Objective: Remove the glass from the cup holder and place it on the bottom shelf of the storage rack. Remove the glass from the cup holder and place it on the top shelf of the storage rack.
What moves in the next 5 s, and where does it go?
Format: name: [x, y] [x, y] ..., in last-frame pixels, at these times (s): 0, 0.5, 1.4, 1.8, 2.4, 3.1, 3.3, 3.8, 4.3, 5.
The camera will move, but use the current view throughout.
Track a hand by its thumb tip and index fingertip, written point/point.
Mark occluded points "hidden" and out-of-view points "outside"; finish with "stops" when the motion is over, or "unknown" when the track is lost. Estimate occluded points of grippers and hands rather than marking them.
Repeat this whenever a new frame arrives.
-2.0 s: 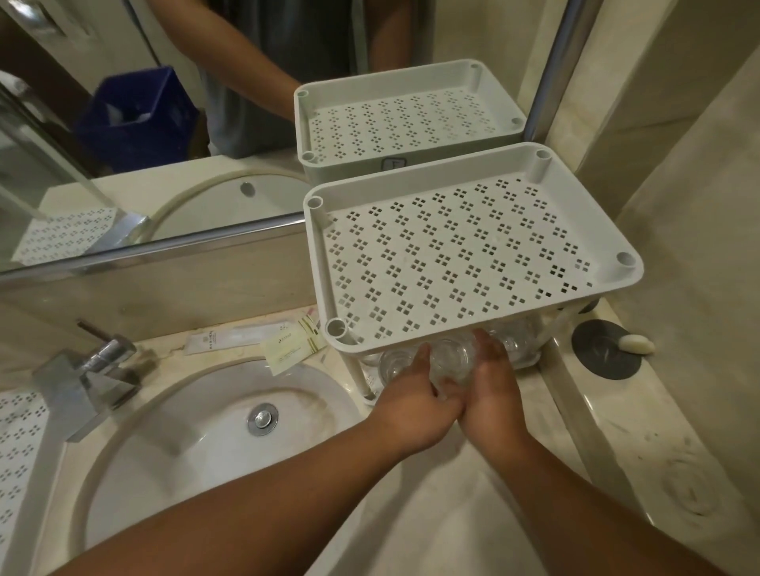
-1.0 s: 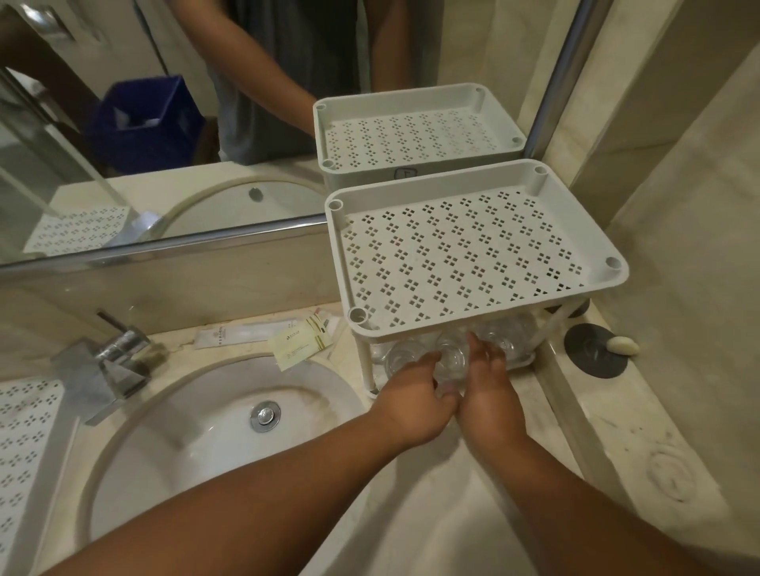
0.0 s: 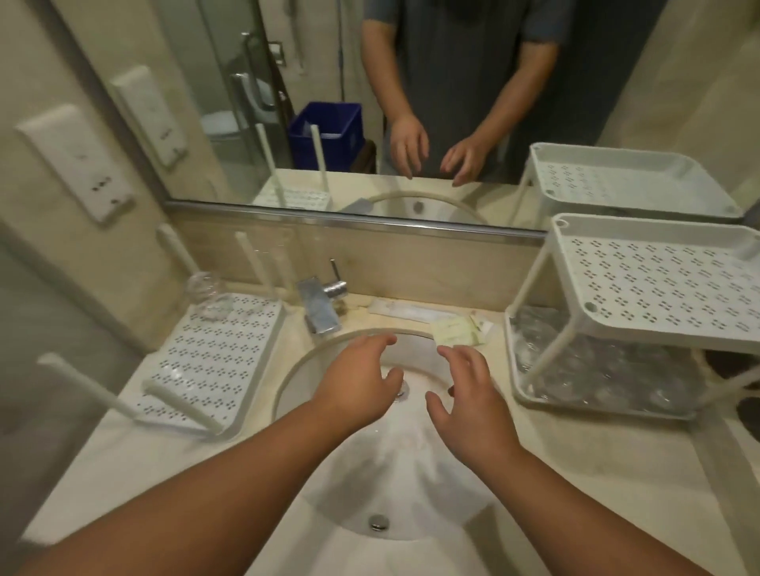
clear drinking glass: [209, 296] [209, 296] hidden hidden [208, 292] [216, 302] [203, 295] [193, 273] [217, 268] [405, 259]
left hand: [399, 364]/[394, 332] [260, 316]/[261, 282] [206, 286]/[210, 258] [206, 296]/[219, 269] [204, 301]/[217, 274] [198, 302]/[221, 252] [184, 304]/[209, 247] [180, 307]/[181, 217] [230, 306]/[203, 246] [407, 293]/[391, 228]
right hand: [428, 395]/[438, 351] [280, 347]/[280, 302] [226, 300]/[224, 280] [238, 301]/[237, 283] [235, 304]/[234, 284] [234, 288]/[206, 296] [224, 284]/[197, 296] [180, 233]/[178, 247] [155, 267]/[179, 221] [368, 247]/[386, 202]

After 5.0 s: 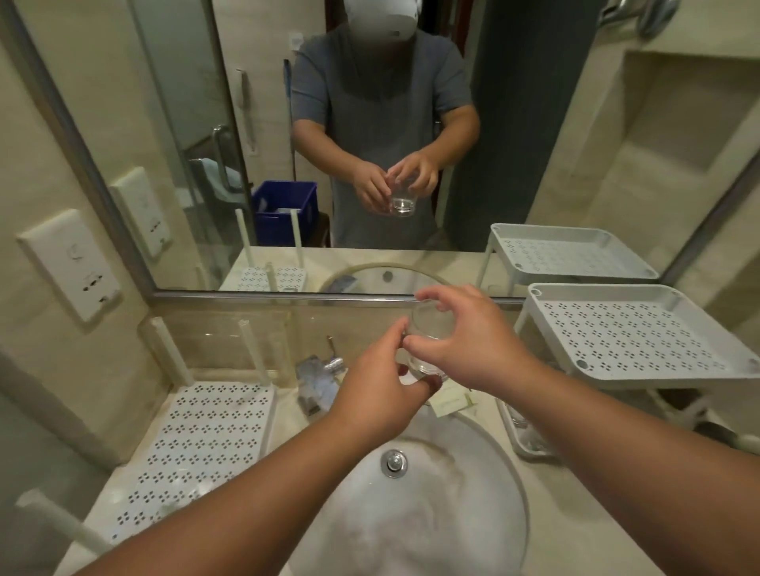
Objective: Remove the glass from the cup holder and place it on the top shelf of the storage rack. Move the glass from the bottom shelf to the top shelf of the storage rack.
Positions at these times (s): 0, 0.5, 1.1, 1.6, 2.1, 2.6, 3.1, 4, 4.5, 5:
clear drinking glass: [429, 340] [548, 305] [562, 295] [548, 298] stops
clear drinking glass: hidden [557, 426] [557, 426] [557, 426] [557, 426] [557, 426] [554, 429] [549, 428] [576, 442] [647, 384]
left hand: [442, 373]/[415, 313] [570, 335]/[539, 272] [585, 324]/[561, 269] [561, 324]/[545, 270] [576, 320]/[526, 286] [551, 407]/[537, 400] [555, 458]/[545, 442] [562, 465]/[543, 438] [611, 470]/[591, 409] [680, 417]/[659, 352]
right hand: [404, 335]/[411, 292] [546, 296]/[563, 251] [565, 286]/[574, 248] [549, 286]/[559, 254] [580, 309]/[598, 267] [658, 391]/[659, 379] [577, 449]/[562, 404] [568, 449]/[548, 403] [604, 461]/[593, 405] [686, 407]/[668, 338]

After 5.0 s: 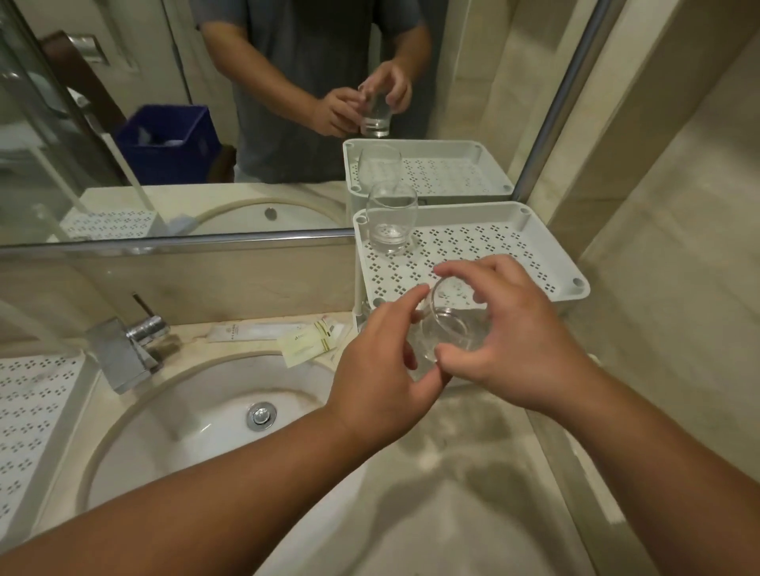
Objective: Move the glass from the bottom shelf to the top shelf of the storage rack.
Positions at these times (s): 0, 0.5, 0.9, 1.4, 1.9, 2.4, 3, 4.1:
clear drinking glass: [447, 359] [447, 359] [447, 359] [447, 359] [447, 359] [447, 359] [446, 361] [462, 365]
clear drinking glass: [454, 318] [464, 230] [456, 230] [440, 223] stops
left hand: [445, 359]/[428, 285] [460, 251]/[429, 210] [455, 260]/[431, 214] [452, 265]/[432, 211] [448, 273]/[432, 211] [436, 350]/[449, 315] [437, 386]/[417, 355] [454, 372]/[441, 352]
right hand: [440, 349]/[433, 268] [452, 242]/[467, 160] [440, 233]/[457, 169] [428, 228]/[444, 169] [439, 229]/[458, 172] [485, 319]/[491, 294] [430, 384]/[450, 346] [434, 385]/[476, 345]

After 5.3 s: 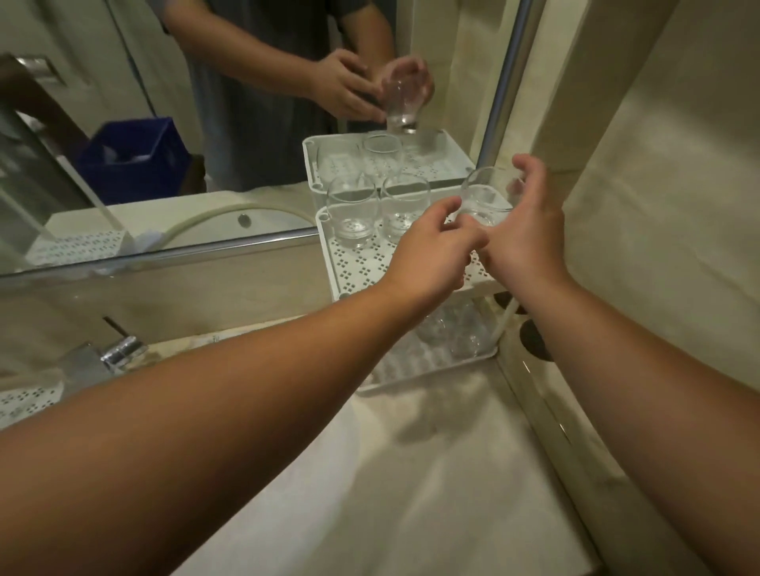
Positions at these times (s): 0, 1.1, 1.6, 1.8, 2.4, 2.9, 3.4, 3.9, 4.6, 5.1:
clear drinking glass: [489, 200] [462, 207] stops
clear drinking glass: [433, 323] hidden hidden hidden [399, 332] [399, 341] [410, 370] [424, 336] [389, 237] [393, 257]
left hand: [483, 237]/[463, 197] [429, 262]/[434, 229] [398, 373]/[413, 349] [398, 367]/[395, 347] [392, 365]/[377, 347] [381, 375]/[369, 355] [402, 394]/[392, 343] [409, 373]/[395, 298] [379, 272]/[360, 214] [385, 280]/[357, 221]
right hand: [461, 213]/[513, 159] [461, 258]/[485, 229] [411, 371]/[408, 348] [402, 359]/[393, 320] [390, 344]/[379, 306] [391, 362]/[382, 327] [399, 389]/[405, 341] [399, 356]/[411, 282] [364, 255]/[377, 183] [373, 275]/[387, 218]

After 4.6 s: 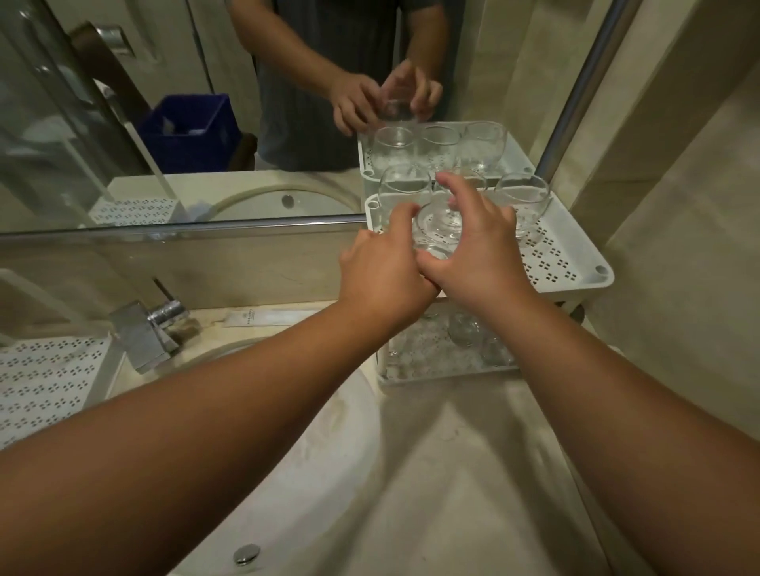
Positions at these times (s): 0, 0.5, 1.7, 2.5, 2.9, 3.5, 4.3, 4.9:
clear drinking glass: [439, 232] [439, 252] stops
clear drinking glass: [465, 327] [465, 327] [469, 328] [452, 333] [449, 347] [528, 342] [518, 244] [499, 254]
left hand: [428, 266]/[416, 204] [432, 275]/[410, 212] [443, 383]/[435, 349] [436, 376]/[424, 348] [425, 376]/[414, 341] [487, 338]/[490, 327] [485, 293]/[475, 244] [450, 311]/[454, 277]
right hand: [415, 247]/[438, 173] [420, 268]/[442, 211] [458, 336]/[457, 304] [440, 345]/[436, 315] [439, 366]/[446, 325] [486, 361]/[544, 287] [494, 249]/[535, 182] [478, 261]/[519, 209]

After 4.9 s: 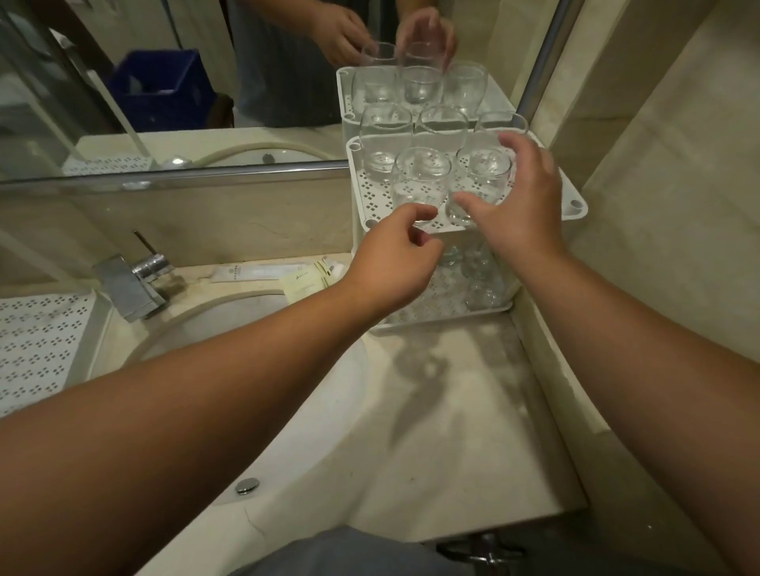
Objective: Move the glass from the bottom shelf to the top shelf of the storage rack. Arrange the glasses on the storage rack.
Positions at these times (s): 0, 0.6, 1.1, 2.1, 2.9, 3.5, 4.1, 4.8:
clear drinking glass: [479, 186] [465, 213] stops
clear drinking glass: [483, 289] [483, 289] [483, 289] [458, 287] [431, 289] stops
left hand: [431, 238]/[435, 207] [349, 325]/[350, 314] [349, 322]/[363, 275] [377, 277]/[384, 271] [382, 286]/[390, 274] [388, 288]/[394, 278] [390, 279]/[390, 266] [385, 267]/[391, 275]
right hand: [458, 192]/[497, 139] [420, 349]/[420, 322] [455, 309]/[455, 275] [443, 290]/[454, 266] [430, 305]/[429, 264] [413, 310]/[440, 271] [460, 273]/[466, 251] [457, 268]/[480, 225]

